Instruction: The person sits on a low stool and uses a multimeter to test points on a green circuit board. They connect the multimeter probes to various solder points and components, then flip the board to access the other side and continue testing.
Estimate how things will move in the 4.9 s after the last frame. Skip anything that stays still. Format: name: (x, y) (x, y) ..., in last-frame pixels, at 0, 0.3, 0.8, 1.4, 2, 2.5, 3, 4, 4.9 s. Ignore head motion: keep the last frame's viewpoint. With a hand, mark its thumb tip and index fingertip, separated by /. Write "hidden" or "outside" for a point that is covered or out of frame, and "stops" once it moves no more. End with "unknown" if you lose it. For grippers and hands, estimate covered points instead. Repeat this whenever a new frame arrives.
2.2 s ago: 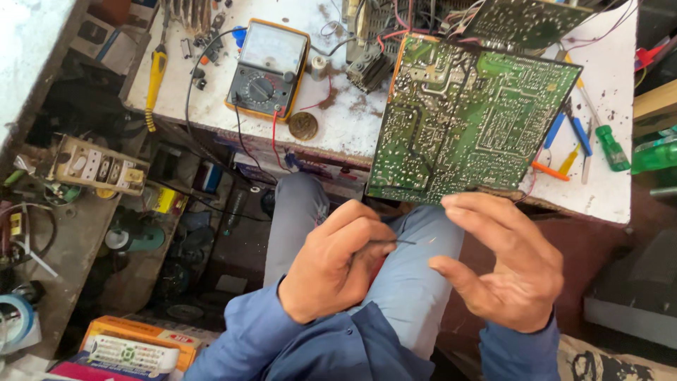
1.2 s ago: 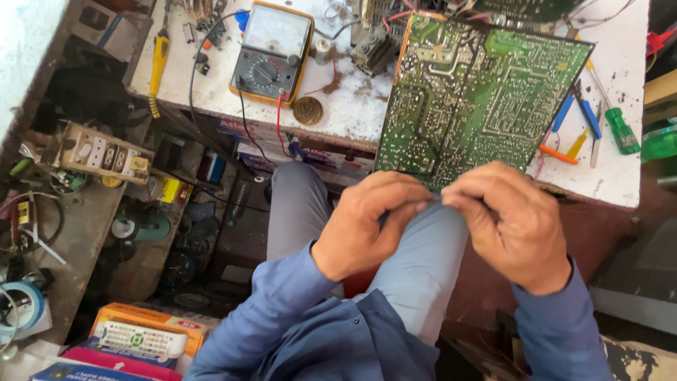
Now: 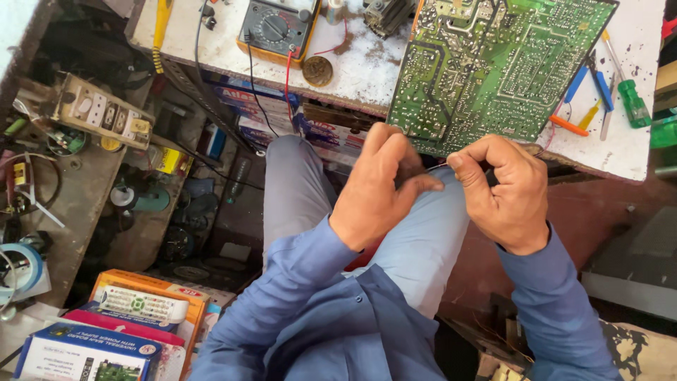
red multimeter probe: hidden hidden hidden hidden hidden hidden hidden (433, 219) (451, 142)
black multimeter probe: hidden hidden hidden hidden hidden hidden hidden (417, 192) (405, 148)
thin red wire with white connector: hidden hidden hidden (398, 266) (416, 296) (401, 279) stops
thin black wire: (435, 167) (437, 179) (430, 198) (330, 227) (275, 265) hidden hidden (277, 270) (277, 270)
left hand: (437, 185)/(412, 166) (422, 191)/(430, 185) (429, 202)/(397, 203) (167, 144)/(165, 164) (261, 233)/(247, 245) (246, 164)/(223, 145) (282, 132)/(279, 123) (305, 163)/(289, 165) (373, 148)/(397, 126)
right hand: (451, 153)/(462, 160) (446, 166)/(459, 170) (467, 174)/(473, 179) (430, 265)/(423, 263) (430, 312)/(425, 292) (447, 233)/(453, 222) (350, 195)/(348, 187) (420, 190)/(424, 193) (413, 148)/(422, 137)

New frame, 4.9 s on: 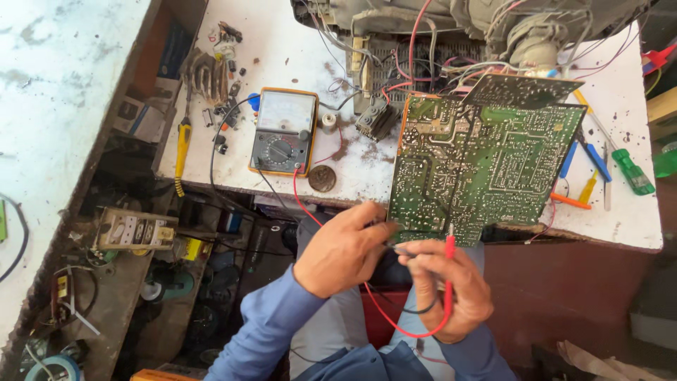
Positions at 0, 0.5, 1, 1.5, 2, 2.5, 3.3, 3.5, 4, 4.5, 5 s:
red multimeter probe: (450, 254) (466, 187) (454, 177) (453, 179) (448, 133) (448, 122) (447, 116) (448, 116) (420, 160) (408, 164) (407, 165)
black multimeter probe: (407, 254) (355, 133) (364, 162) stops
left hand: (378, 248)/(397, 228) (354, 134)/(358, 123) (380, 159)/(379, 152) (385, 159)/(382, 154) (385, 157)/(382, 157) (386, 157)/(382, 160) (386, 156)/(385, 152) stops
right hand: (415, 260)/(421, 252) (468, 195)/(472, 180) (460, 182)/(461, 173) (459, 184)/(459, 174) (447, 136)/(455, 134) (447, 123)/(453, 126) (448, 122)/(452, 130) (448, 123)/(454, 132) (421, 161)/(431, 161) (406, 165)/(415, 168) (405, 165)/(415, 164)

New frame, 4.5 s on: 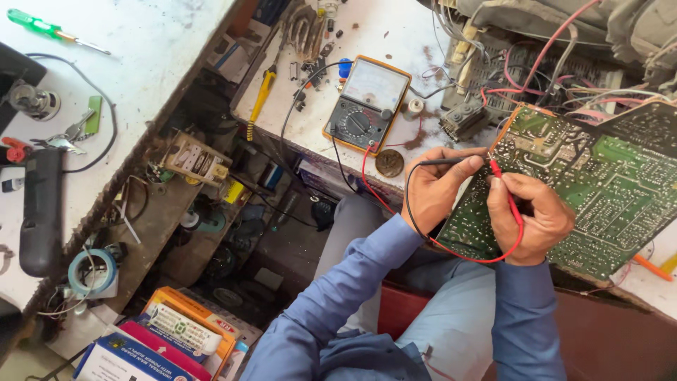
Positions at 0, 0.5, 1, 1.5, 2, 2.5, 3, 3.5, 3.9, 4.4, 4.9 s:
red multimeter probe: (500, 178) (500, 179) (500, 179) (572, 153) (564, 146) (560, 146) (559, 147) (558, 148) (558, 144) (560, 147) (564, 150)
right hand: (498, 179)/(507, 184) (497, 179)/(508, 180) (498, 179)/(508, 181) (570, 160)/(580, 156) (562, 150)/(567, 148) (557, 147)/(563, 148) (557, 147)/(562, 148) (557, 148)/(561, 150) (559, 148)/(562, 152) (559, 148)/(559, 155) (563, 150)/(569, 155)

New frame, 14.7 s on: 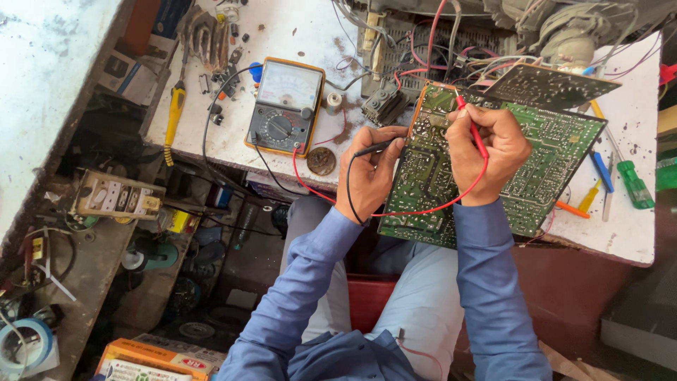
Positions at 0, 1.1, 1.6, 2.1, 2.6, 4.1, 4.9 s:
red multimeter probe: (465, 111) (450, 109) (448, 108) (442, 111) (441, 113) (440, 118) (440, 119)
right hand: (462, 110)/(467, 113) (448, 107)/(451, 103) (448, 108)/(450, 104) (441, 110)/(443, 105) (442, 112)/(445, 108) (439, 116)/(443, 113) (438, 115)/(442, 112)

